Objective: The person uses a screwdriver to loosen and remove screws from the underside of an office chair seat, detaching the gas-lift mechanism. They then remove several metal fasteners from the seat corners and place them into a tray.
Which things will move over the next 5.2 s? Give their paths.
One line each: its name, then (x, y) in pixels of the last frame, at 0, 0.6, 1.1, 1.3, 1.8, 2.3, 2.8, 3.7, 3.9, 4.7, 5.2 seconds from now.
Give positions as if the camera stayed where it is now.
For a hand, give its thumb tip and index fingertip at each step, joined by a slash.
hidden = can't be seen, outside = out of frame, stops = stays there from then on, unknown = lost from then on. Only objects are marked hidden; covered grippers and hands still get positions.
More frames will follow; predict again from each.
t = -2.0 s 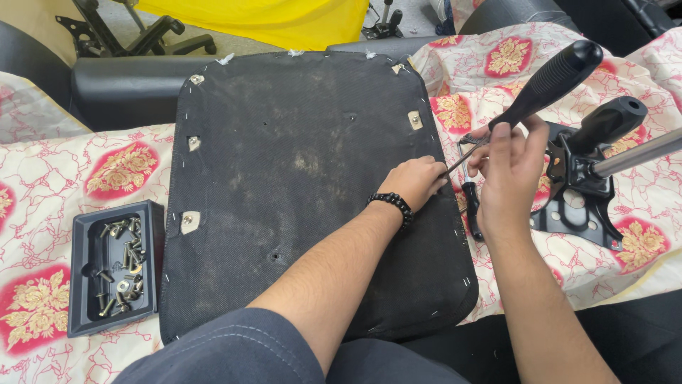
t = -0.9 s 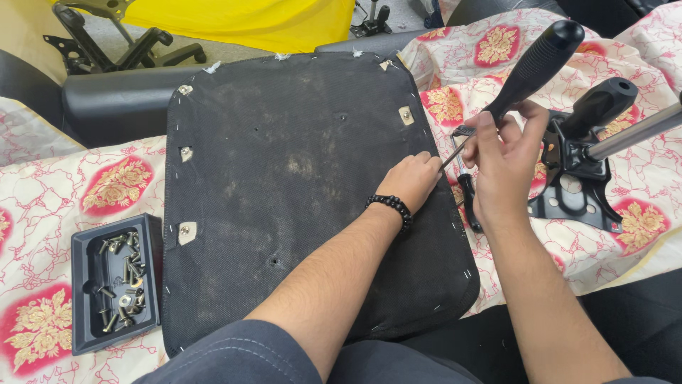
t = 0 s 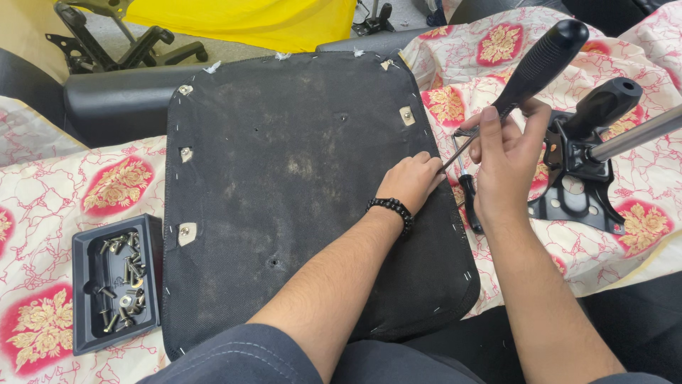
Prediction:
large black-handled screwdriver: (505, 103) (508, 99) (504, 104) (515, 99) (515, 101) (518, 101) (514, 94) (512, 100) (523, 103) (525, 133) (506, 176)
right hand: (494, 108)/(506, 99) (497, 105)/(498, 95) (484, 107)/(508, 96) (503, 113)/(509, 97) (504, 111)/(519, 90) (497, 102)/(514, 86) (494, 96)/(519, 84) (503, 103)/(512, 92) (501, 102)/(523, 95) (528, 139)/(532, 130) (504, 179)/(513, 167)

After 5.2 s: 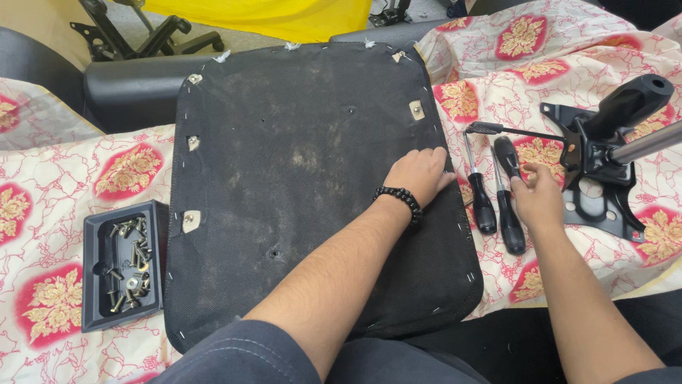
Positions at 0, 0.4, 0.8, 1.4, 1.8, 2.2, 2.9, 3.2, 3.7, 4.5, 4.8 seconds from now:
large black-handled screwdriver: (515, 176) (470, 193) stops
left hand: (452, 176)/(436, 165) (415, 182)/(413, 163) (410, 184)/(410, 163) (406, 188)/(410, 165) stops
right hand: (513, 178)/(523, 167) (433, 177)/(450, 182) (430, 176)/(448, 171) (437, 176)/(432, 156) (433, 179)/(430, 165) (426, 178)/(438, 169) (426, 178)/(426, 163) (426, 180)/(427, 168) (426, 176)/(438, 164) (427, 177)/(431, 165) (425, 178)/(429, 168)

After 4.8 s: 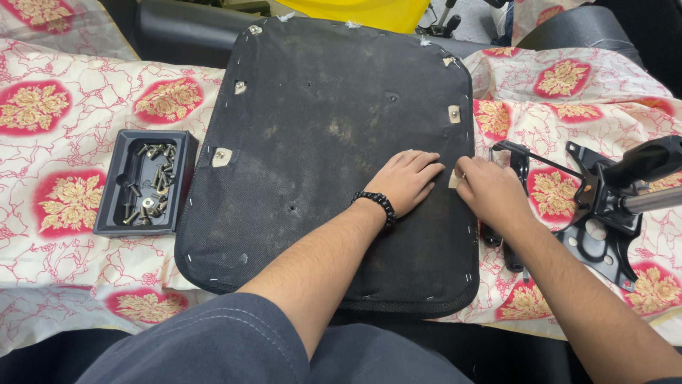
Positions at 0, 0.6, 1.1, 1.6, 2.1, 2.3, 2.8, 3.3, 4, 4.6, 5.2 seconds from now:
left hand: (433, 185)/(440, 165) (434, 186)/(441, 165) (434, 186)/(440, 166) (433, 186)/(441, 165) (435, 186)/(442, 165) (436, 187)/(442, 165) (442, 182)/(447, 167) (455, 177)/(458, 168) (463, 181)/(462, 176) (478, 174)/(473, 175) (476, 186)/(475, 181)
right hand: (457, 180)/(463, 171) (459, 178)/(471, 173) (460, 189)/(463, 172) (461, 184)/(471, 175) (464, 182)/(467, 173) (466, 187)/(467, 172) (468, 190)/(465, 177) (464, 183)/(464, 169) (470, 186)/(470, 170) (485, 197)/(483, 194) (470, 202)/(475, 196)

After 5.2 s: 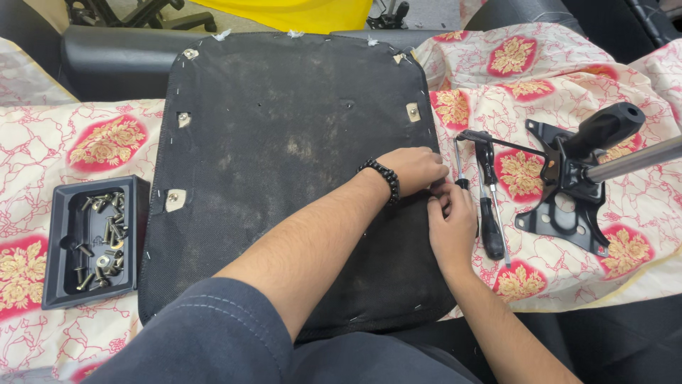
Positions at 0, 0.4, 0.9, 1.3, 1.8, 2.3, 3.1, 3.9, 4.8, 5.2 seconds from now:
large black-handled screwdriver: (491, 186) (491, 186) (491, 186) (491, 186) (491, 186) (491, 186) (491, 186) (491, 186) (429, 251) outside
left hand: (437, 183)/(435, 177) (447, 177)/(442, 167) (435, 160)/(420, 173) (416, 187)/(415, 176) (422, 177)/(418, 173) (427, 173)/(417, 173) (101, 226)/(93, 226) (140, 208)/(139, 205) (136, 208)/(137, 204) (133, 210)/(135, 200)
right hand: (433, 200)/(437, 194) (432, 199)/(440, 195) (431, 179)/(441, 176) (426, 182)/(427, 174) (425, 174)/(437, 169) (429, 167)/(438, 161) (361, 177)/(358, 182) (485, 216)/(504, 212) (514, 209)/(502, 213) (445, 212)/(440, 212)

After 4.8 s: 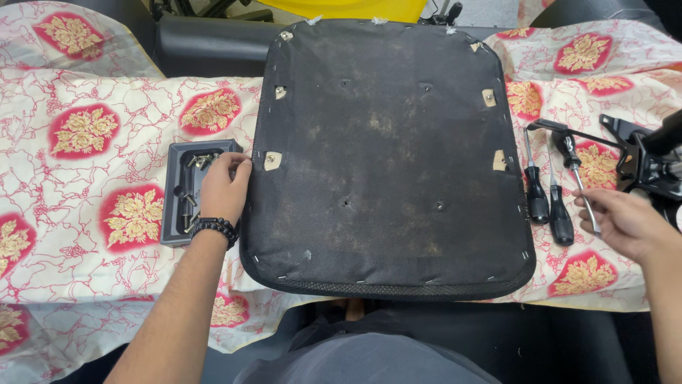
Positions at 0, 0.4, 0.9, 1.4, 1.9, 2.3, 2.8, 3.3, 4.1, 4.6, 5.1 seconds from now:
large black-handled screwdriver: (574, 171) (511, 192) (399, 124) (321, 80) (306, 83) (269, 94) (266, 92) (283, 84) (274, 79) (262, 88) (266, 80)
left hand: (247, 161)/(244, 159) (246, 162)/(245, 155) (249, 161)/(247, 153) (265, 160)/(266, 150) (274, 159)/(270, 154) (273, 157)/(269, 149) (273, 159)/(270, 152) (274, 157)/(271, 150) stops
right hand: (586, 194)/(572, 198) (526, 185)/(519, 186) (378, 141)/(383, 137) (294, 111)/(305, 111) (283, 115)/(298, 117) (262, 127)/(274, 127) (236, 102)/(248, 96) (254, 85)/(270, 84) (251, 85)/(267, 71) (257, 95)/(251, 74) (266, 85)/(252, 74)

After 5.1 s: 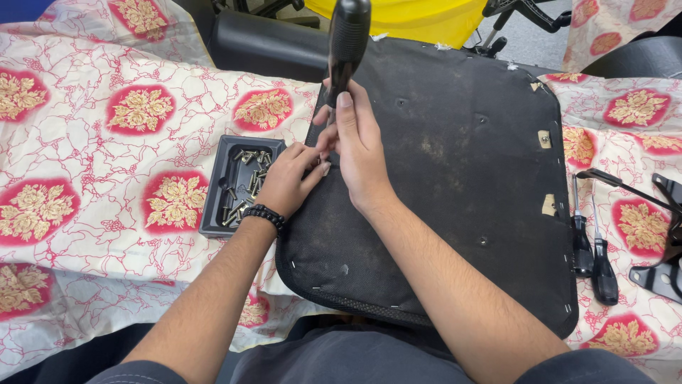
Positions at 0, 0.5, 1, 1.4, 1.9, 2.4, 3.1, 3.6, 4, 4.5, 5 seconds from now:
large black-handled screwdriver: (337, 91) (336, 88) (343, 85) (338, 87) (322, 95) (328, 91) (339, 95) (321, 102) (338, 93) (332, 95) (329, 98)
right hand: (346, 96)/(328, 83) (345, 94)/(330, 79) (348, 92)/(346, 64) (340, 88)/(341, 75) (327, 105)/(318, 93) (332, 102)/(322, 89) (331, 104)/(332, 98) (319, 112)/(321, 102) (337, 100)/(329, 98) (326, 107)/(319, 106) (323, 112)/(321, 105)

